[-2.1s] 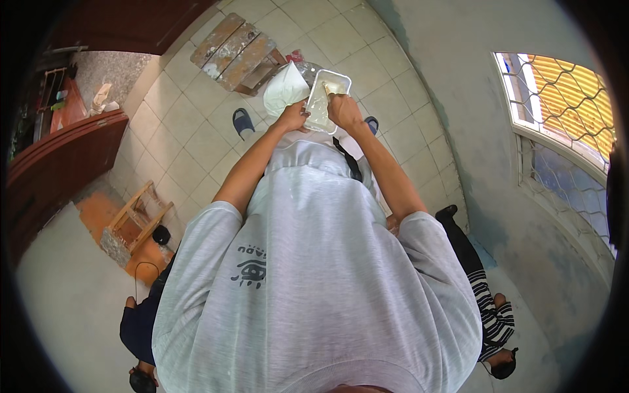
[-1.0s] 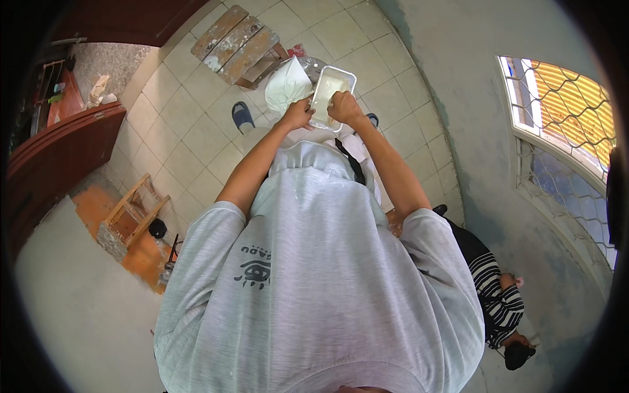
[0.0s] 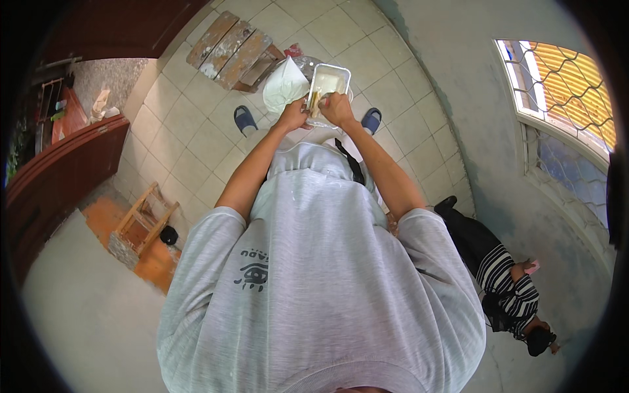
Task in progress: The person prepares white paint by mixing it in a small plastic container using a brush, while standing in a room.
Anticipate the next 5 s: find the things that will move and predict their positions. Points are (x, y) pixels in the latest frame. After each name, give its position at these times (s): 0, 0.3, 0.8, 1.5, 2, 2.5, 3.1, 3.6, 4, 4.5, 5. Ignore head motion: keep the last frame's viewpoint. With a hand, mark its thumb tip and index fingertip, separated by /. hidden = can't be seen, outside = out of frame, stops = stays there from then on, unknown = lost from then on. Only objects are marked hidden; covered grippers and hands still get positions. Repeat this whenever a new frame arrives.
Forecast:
white rectangular plastic container: (327, 95) (325, 95) (323, 95) (326, 95) (328, 95) (328, 96) (322, 98) (320, 102) (312, 101) (313, 107) (309, 107)
paint brush with red-tipped handle: (316, 101) (333, 91) (327, 91) (321, 104) (320, 103) (323, 94) (325, 106) (324, 108) (321, 108) (321, 113) (319, 113)
left hand: (307, 112)/(309, 96) (308, 111)/(307, 96) (307, 112)/(306, 96) (308, 111)/(309, 96) (309, 111)/(309, 98) (310, 111)/(309, 99) (305, 115)/(303, 94) (304, 118)/(302, 98) (298, 119)/(296, 99) (301, 125)/(297, 106) (296, 126)/(292, 106)
right hand: (324, 103)/(327, 103) (328, 100)/(332, 99) (324, 102)/(329, 103) (327, 104)/(330, 107) (325, 105)/(328, 105) (328, 95)/(331, 96) (346, 108)/(348, 104) (344, 100)/(341, 92) (341, 98)/(336, 91) (322, 102)/(323, 98) (341, 101)/(335, 93)

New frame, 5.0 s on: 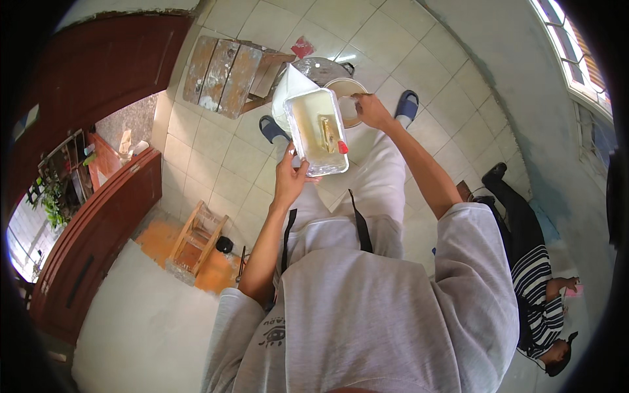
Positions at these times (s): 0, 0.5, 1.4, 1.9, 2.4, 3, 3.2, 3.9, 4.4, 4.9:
white rectangular plastic container: (317, 133) (325, 128) (338, 115) (340, 113) (342, 112) (334, 116) (327, 123) (343, 113) stops
paint brush with red-tipped handle: (331, 138) (335, 136) (344, 127) (343, 124) (337, 134) (338, 127) (333, 133) (346, 129) (341, 118) (338, 122)
small translucent plastic cup: (349, 107) (370, 112) (358, 96) (355, 93) (335, 115) (376, 88) (365, 97) hidden hidden hidden
left hand: (307, 161)/(297, 136) (312, 156)/(304, 130) (322, 136)/(320, 109) (321, 132)/(321, 107) (320, 132)/(321, 106) (314, 139)/(311, 113) (310, 147)/(304, 120) (325, 139)/(320, 111) stops
right hand: (360, 106)/(352, 96) (384, 117)/(380, 110) (364, 110)/(362, 86) (358, 111)/(353, 88) (347, 136)/(335, 116) (386, 96)/(390, 80) (370, 100)/(374, 89) (354, 131)/(362, 117) (345, 116)/(348, 112) (342, 119)/(345, 115)

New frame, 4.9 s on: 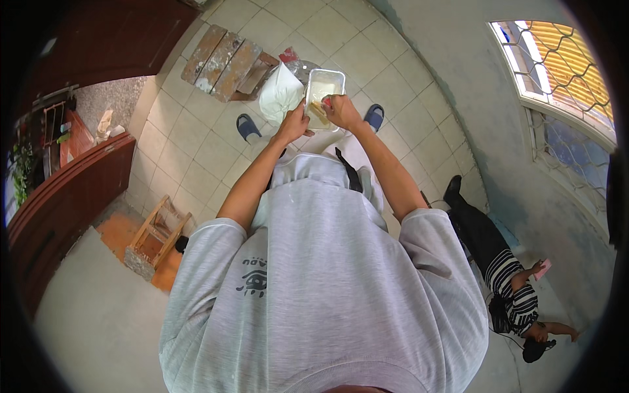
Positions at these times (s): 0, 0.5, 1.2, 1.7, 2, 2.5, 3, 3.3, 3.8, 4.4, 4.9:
paint brush with red-tipped handle: (321, 108) (317, 113) (322, 109) (321, 111) (317, 93) (321, 103) (319, 109) (321, 112) (322, 107) (326, 107) (321, 95)

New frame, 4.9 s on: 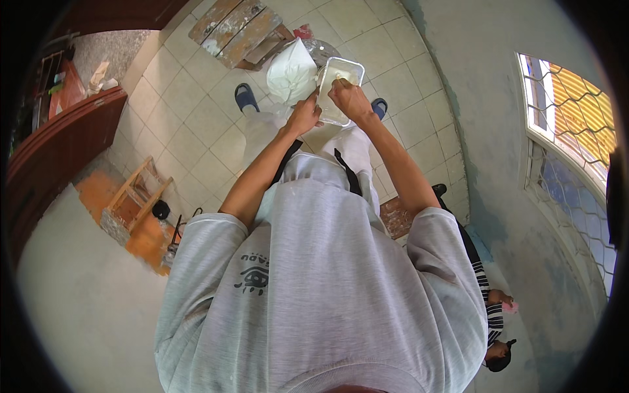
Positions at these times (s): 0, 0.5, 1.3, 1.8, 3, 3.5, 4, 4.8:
paint brush with red-tipped handle: (338, 80) (343, 89) (333, 94) (340, 85) (356, 85) (340, 82) stops
right hand: (331, 92)/(338, 90) (343, 88)/(349, 85) (338, 90)/(340, 88) (342, 84)/(344, 81) (354, 91)/(355, 86) (342, 90)/(343, 82) stops

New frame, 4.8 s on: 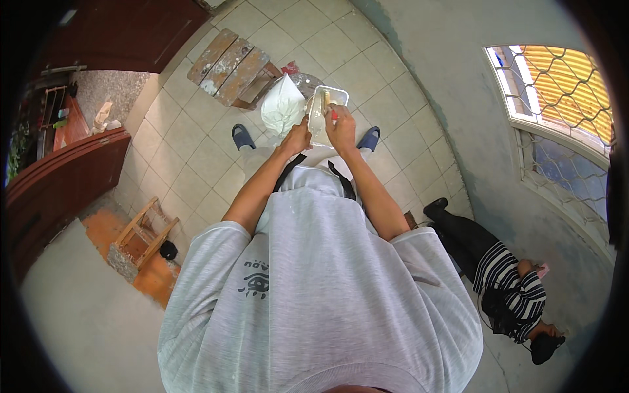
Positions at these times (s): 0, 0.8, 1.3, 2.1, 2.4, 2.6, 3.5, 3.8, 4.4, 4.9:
paint brush with red-tipped handle: (329, 105) (329, 112) (323, 110) (335, 130) (335, 131) (337, 133) (338, 127) (337, 124) stops
left hand: (308, 133)/(307, 115) (309, 135)/(307, 118) (310, 135)/(307, 117) (315, 123)/(313, 103) (322, 128)/(324, 121) (318, 136)/(320, 126) (324, 137)/(319, 127) (323, 134)/(319, 126) (323, 137)/(320, 123) (321, 135)/(319, 111)
right hand: (330, 112)/(330, 105) (326, 108)/(331, 112) (325, 107)/(330, 112) (333, 131)/(343, 119) (332, 135)/(341, 123) (334, 135)/(342, 123) (336, 130)/(344, 119) (335, 127)/(342, 117) (333, 129)/(342, 118) (330, 134)/(339, 119)

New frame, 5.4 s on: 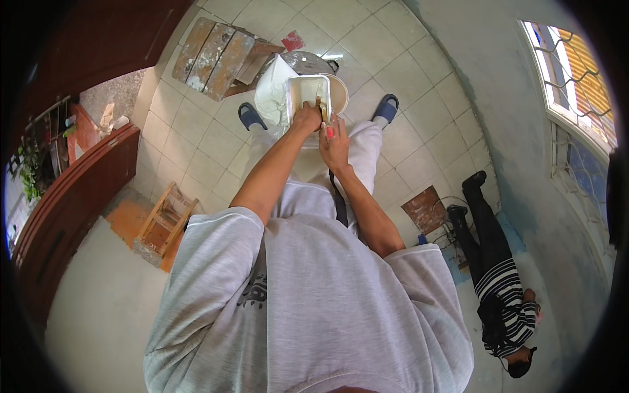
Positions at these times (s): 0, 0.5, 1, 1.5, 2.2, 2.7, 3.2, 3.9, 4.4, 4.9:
white rectangular plastic container: (310, 108) (320, 108) (321, 106) (320, 107) (320, 107) (316, 106) (309, 104) (304, 103) (280, 109) (279, 117)
paint brush with red-tipped handle: (325, 117) (331, 121) (332, 123) (315, 102) (318, 94) (315, 96) (324, 105) (315, 109) (354, 106) (337, 91)
left hand: (316, 122)/(316, 100) (324, 108)/(323, 99) (306, 120)/(297, 87) (300, 122)/(295, 83) (297, 122)/(293, 83) (297, 121)/(293, 82) (294, 119)/(289, 82) (288, 116)/(284, 80) (266, 128)/(254, 97) (271, 135)/(255, 110)
right hand: (323, 128)/(333, 112) (333, 123)/(341, 110) (336, 121)/(345, 107) (322, 107)/(326, 103) (316, 97)/(324, 94) (313, 97)/(323, 98) (325, 106)/(333, 107) (321, 105)/(324, 108) (362, 106)/(359, 104) (330, 93)/(334, 96)

